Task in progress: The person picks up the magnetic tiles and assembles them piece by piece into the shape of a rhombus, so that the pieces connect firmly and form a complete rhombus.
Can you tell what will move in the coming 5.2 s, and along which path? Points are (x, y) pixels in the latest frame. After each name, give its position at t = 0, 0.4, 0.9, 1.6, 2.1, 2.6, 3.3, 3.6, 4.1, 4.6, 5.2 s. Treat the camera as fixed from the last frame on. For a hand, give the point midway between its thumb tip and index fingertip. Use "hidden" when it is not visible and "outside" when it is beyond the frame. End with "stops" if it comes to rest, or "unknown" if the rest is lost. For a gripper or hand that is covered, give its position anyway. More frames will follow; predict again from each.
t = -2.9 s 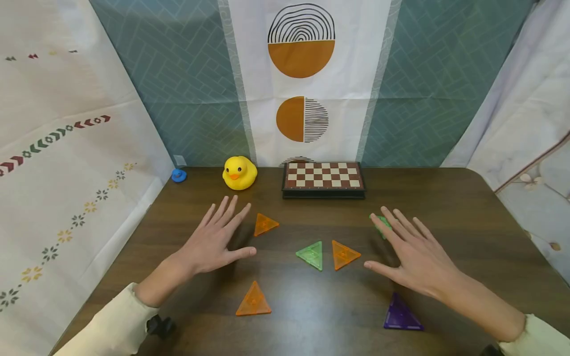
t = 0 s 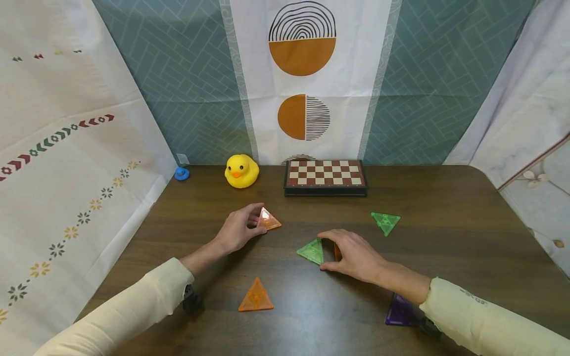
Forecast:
orange triangular magnetic tile: (269, 221) (270, 223) (272, 225) (288, 223) (298, 229) (305, 234) stops
left hand: (262, 218) (262, 221) (263, 221) (280, 220) (292, 227) (298, 231) (300, 235) (300, 236) (300, 240) (295, 238) (272, 257)

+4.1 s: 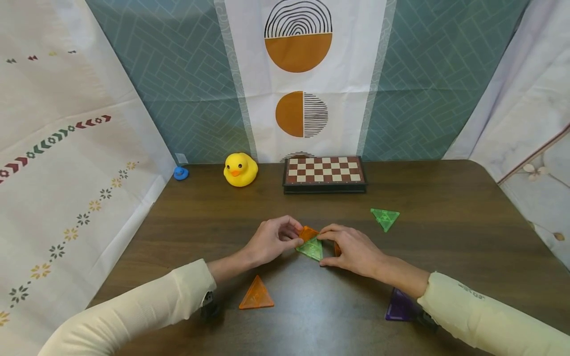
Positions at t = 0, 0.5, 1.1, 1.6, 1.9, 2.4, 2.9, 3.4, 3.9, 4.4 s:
left hand: (299, 237) (294, 235) (272, 255) (258, 292) (255, 294) (253, 293) (253, 290) (252, 295) (252, 297) (256, 284)

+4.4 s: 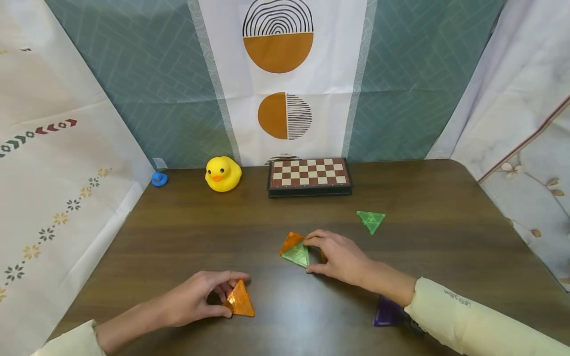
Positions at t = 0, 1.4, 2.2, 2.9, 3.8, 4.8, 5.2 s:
orange triangular magnetic tile: (240, 302) (277, 259) (292, 263) (294, 260) stops
left hand: (239, 296) (268, 259) (283, 261) (286, 260) (287, 261) (285, 257) (286, 255)

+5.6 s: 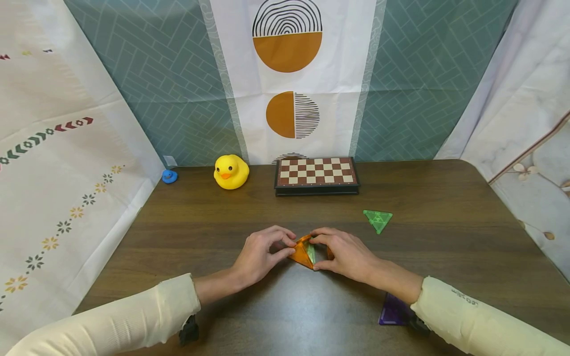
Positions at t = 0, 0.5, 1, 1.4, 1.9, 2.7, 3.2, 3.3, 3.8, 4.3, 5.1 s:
left hand: (292, 252) (292, 251) (291, 251) (290, 252) (289, 252) (289, 251) (297, 227) (300, 227) (320, 245) (336, 258) (339, 270)
right hand: (309, 256) (309, 255) (308, 256) (306, 250) (305, 252) (324, 246) (347, 235) (352, 232) (366, 222) (371, 221) (376, 222)

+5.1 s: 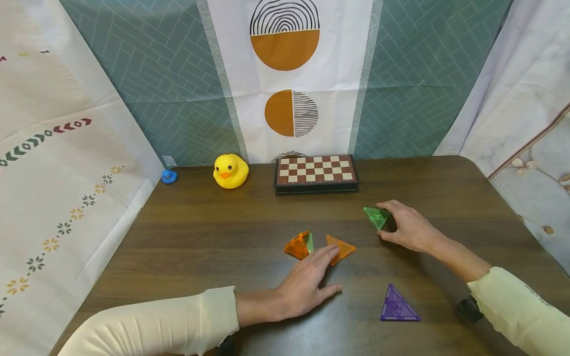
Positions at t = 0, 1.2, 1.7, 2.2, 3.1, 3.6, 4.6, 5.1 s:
green triangular magnetic tile: (378, 217) (373, 217) (367, 218) (357, 222) (346, 230) (343, 232) stops
right hand: (376, 219) (377, 217) (374, 219) (363, 225) (352, 235) (352, 238) (346, 239) (345, 235)

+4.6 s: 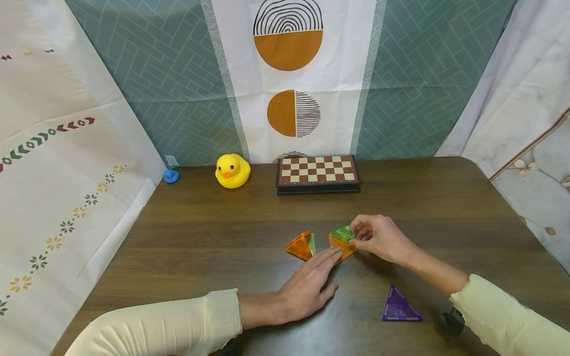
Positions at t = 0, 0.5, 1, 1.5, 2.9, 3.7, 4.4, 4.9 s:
purple triangular magnetic tile: (399, 308) (399, 308) (399, 308) (399, 308) (394, 306) (382, 295) (377, 290) (374, 289)
right hand: (348, 239) (347, 235) (354, 241) (370, 257) (385, 307) (378, 292) (374, 285) (376, 284)

